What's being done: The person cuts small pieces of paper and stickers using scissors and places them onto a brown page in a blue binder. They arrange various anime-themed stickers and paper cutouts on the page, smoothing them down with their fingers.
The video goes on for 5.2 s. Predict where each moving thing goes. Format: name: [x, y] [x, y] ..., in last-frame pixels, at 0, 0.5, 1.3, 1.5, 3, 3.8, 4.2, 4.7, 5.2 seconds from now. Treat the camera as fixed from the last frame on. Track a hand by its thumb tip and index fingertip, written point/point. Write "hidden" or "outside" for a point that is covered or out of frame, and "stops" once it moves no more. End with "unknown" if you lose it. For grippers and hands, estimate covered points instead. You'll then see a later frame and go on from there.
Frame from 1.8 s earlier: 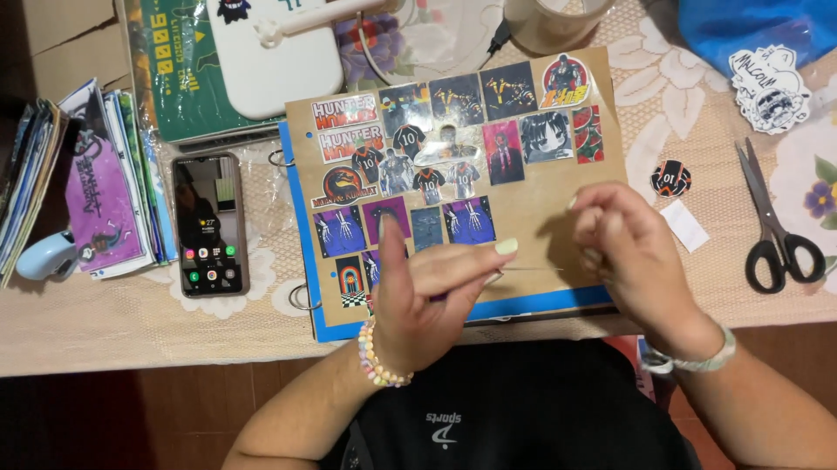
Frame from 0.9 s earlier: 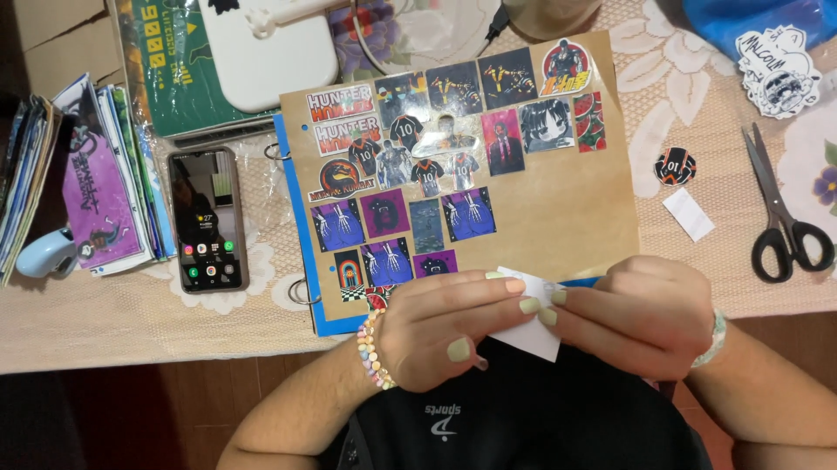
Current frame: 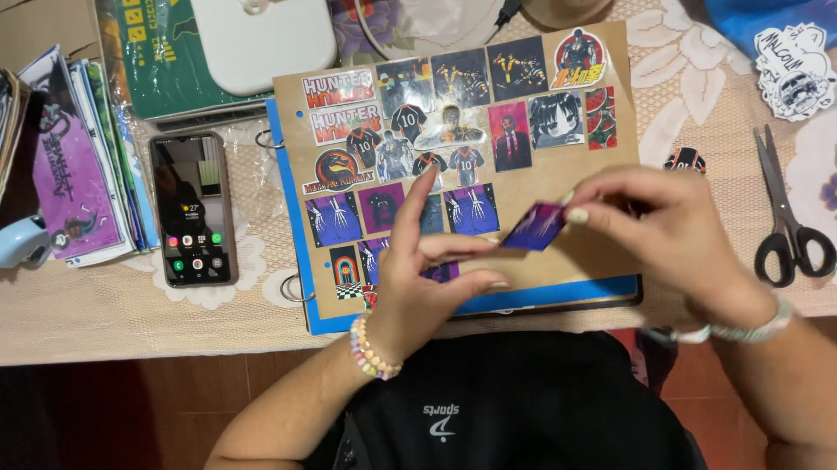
purple skeleton-hands sticker: [534, 227] [528, 196] [523, 197] [523, 199] [517, 188] stops
watermelon strip sticker: hidden hidden hidden hidden [589, 320] [505, 332] [495, 248] [491, 238] [491, 237]
left hand: [503, 281]/[426, 171] [449, 219]/[505, 152] [452, 210]/[518, 163] [465, 208]/[523, 166] [591, 327]/[605, 289] [477, 329]/[484, 317] [456, 284]/[446, 277] [449, 281]/[469, 253] [450, 281]/[469, 250]
right hand: [574, 216]/[570, 201] [542, 174]/[537, 143] [532, 166]/[543, 136] [522, 188]/[557, 135] [618, 342]/[639, 330] [550, 342]/[537, 329] [519, 247]/[525, 225] [512, 235]/[524, 211] [510, 233]/[525, 208]

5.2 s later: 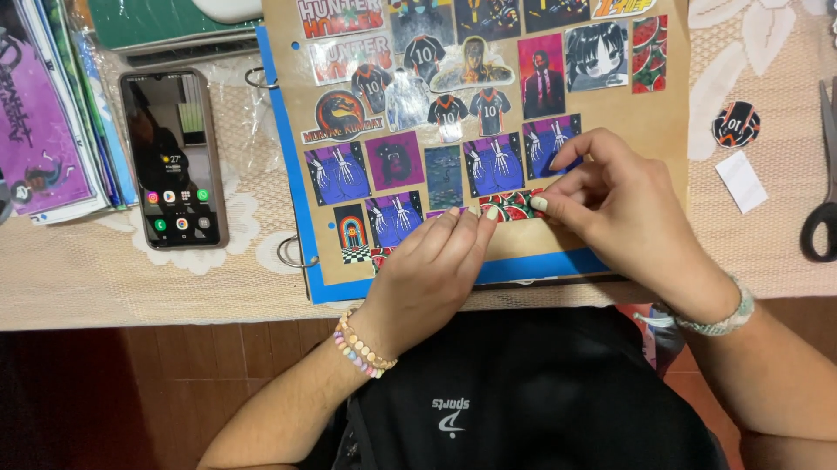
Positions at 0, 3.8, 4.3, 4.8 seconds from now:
black-handled scissors: [825, 209] outside outside outside
watermelon strip sticker: [513, 205] [545, 227] stops
left hand: [472, 252]/[493, 218] outside outside outside
right hand: [539, 200]/[558, 171] outside [824, 248]/outside [789, 273]/outside

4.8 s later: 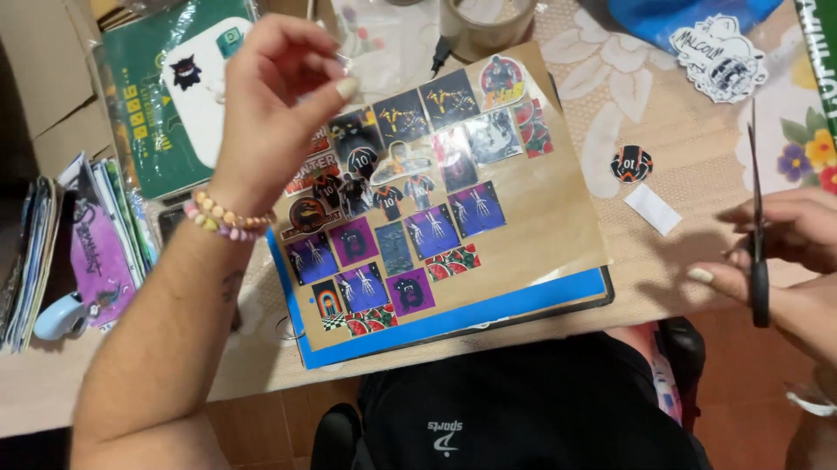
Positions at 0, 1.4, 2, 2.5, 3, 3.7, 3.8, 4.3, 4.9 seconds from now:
black-handled scissors: [758, 235] [621, 173] [538, 320] [516, 310] [518, 310] [665, 225] [741, 195] [649, 210] [649, 210]
piece of clear tape: [366, 63] [457, 210] [474, 233] [466, 225] [457, 231] [454, 232] [454, 237] [451, 273] [461, 264]
left hand: [353, 85]/[332, 51] [446, 232]/[440, 222] [442, 250]/[447, 248] [441, 242]/[437, 248] [437, 251]/[432, 254] [445, 249]/[384, 183] [451, 250]/[387, 188] [446, 285]/[402, 243] [453, 270]/[401, 238]
right hand: [702, 271]/[737, 218] [555, 214]/[599, 187] [521, 365]/[546, 325] [501, 352]/[528, 317] [503, 349]/[529, 313] [677, 274]/[685, 208] [742, 238]/[756, 186] [487, 269]/[496, 244] [470, 264]/[477, 248]

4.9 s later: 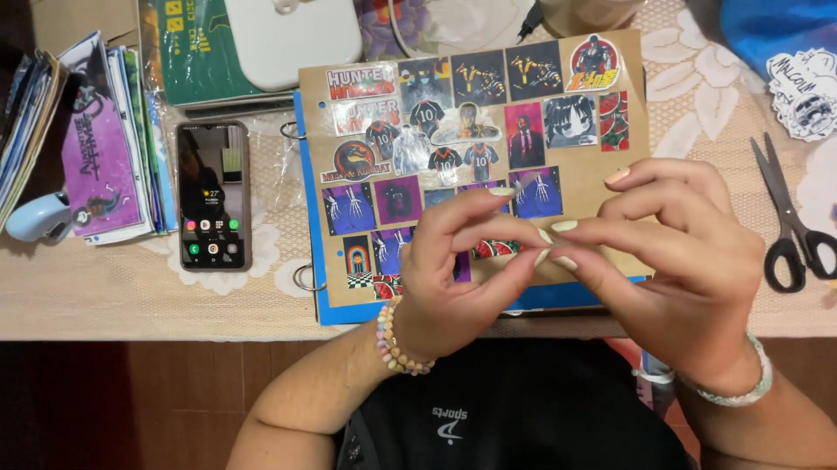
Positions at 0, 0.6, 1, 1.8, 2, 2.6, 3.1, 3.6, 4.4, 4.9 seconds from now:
piece of clear tape: [549, 243] [563, 237] [557, 241] [561, 250] [558, 248] [558, 230] [563, 250] [580, 222] [534, 210] [558, 217]
left hand: [535, 248]/[496, 202] [539, 253]/[490, 184] [511, 387]/[502, 290] [546, 271]/[525, 225] [543, 250]/[507, 133] [542, 236]/[516, 108] [554, 272]/[510, 115] [558, 223]/[502, 105] [522, 214]/[491, 116] [542, 224]/[510, 127]
right hand: [554, 245]/[569, 230] [592, 228]/[594, 229] [583, 239]/[569, 238] [583, 252]/[578, 258] [576, 250]/[577, 248] [597, 229]/[582, 236] [593, 245]/[606, 243] [626, 211]/[638, 177] [808, 257]/[805, 223] [775, 256]/[807, 243]

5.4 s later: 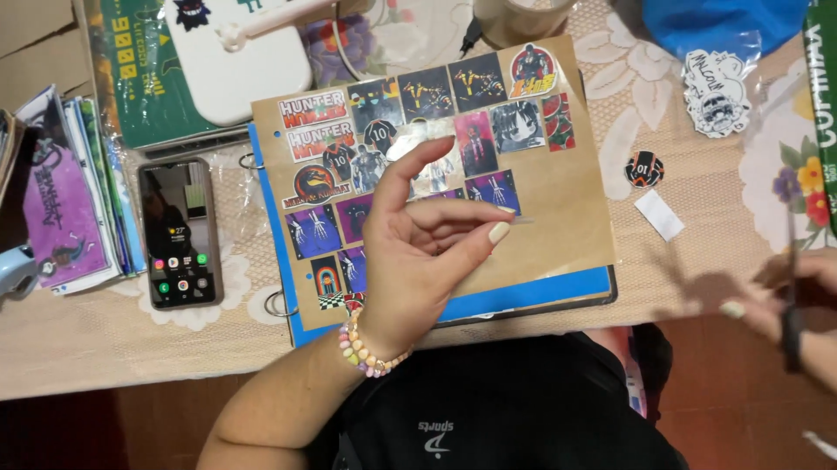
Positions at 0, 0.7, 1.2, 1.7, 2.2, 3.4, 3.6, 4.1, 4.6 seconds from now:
black-handled scissors: [793, 294] [566, 281] [690, 223] [749, 212] [772, 209] [626, 232] [629, 246] [687, 158] [571, 129]
rainbow arch sticker with white back: [659, 215] [659, 215] [659, 215] [659, 215] [684, 217] [517, 237] [524, 242] [555, 178] [538, 187]
piece of clear tape: [515, 219] [540, 227] [530, 225] hidden hidden hidden hidden hidden hidden
left hand: [503, 230]/[452, 145] [526, 237]/[468, 146] [514, 244]/[480, 161] [650, 245]/[721, 206] [672, 242]/[729, 171] [499, 261]/[439, 145] [501, 256]/[481, 183] [529, 221]/[467, 126] [479, 222]/[503, 157]
right hand: [695, 326]/[726, 300] [526, 321]/[553, 287] [662, 272]/[684, 220] [755, 258]/[767, 214] [770, 257]/[785, 203] [551, 250]/[601, 249] [556, 250]/[609, 258] [604, 170]/[665, 161] [550, 164]/[556, 146]

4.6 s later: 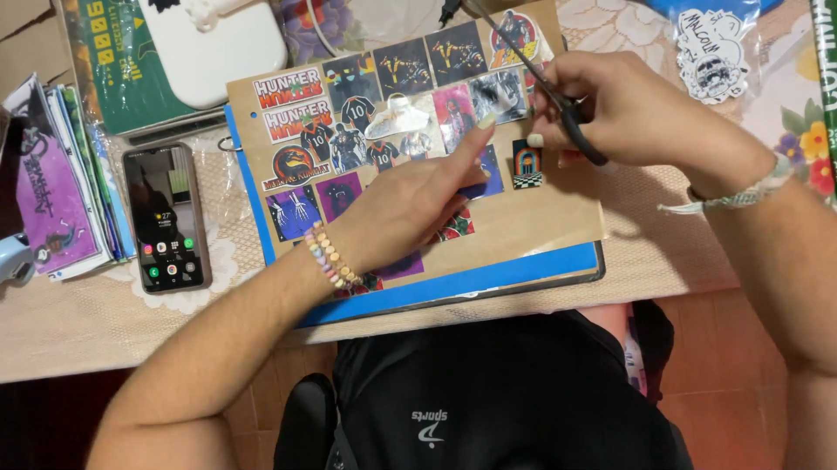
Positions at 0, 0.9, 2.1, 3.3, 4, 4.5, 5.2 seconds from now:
black-handled scissors: [555, 98] [529, 82] [576, 203] hidden [752, 179] stops
rainbow arch sticker with white back: [527, 163] [515, 160] hidden [511, 150] stops
round number 10 jersey sticker: [637, 139] [637, 139] [637, 139] [646, 140] [556, 268] [507, 268] [505, 251]
left hand: [464, 199]/[482, 129] [474, 195]/[500, 143] [532, 164]/[551, 82] [388, 227]/[311, 158] [534, 303]/[427, 190] [477, 275]/[397, 202] [489, 256]/[388, 193]
right hand: [535, 137]/[542, 117] [520, 126]/[527, 100] [608, 219]/[589, 195] [637, 152]/[651, 142] [554, 258]/[574, 263] [521, 260]/[533, 250] [523, 247]/[525, 243]

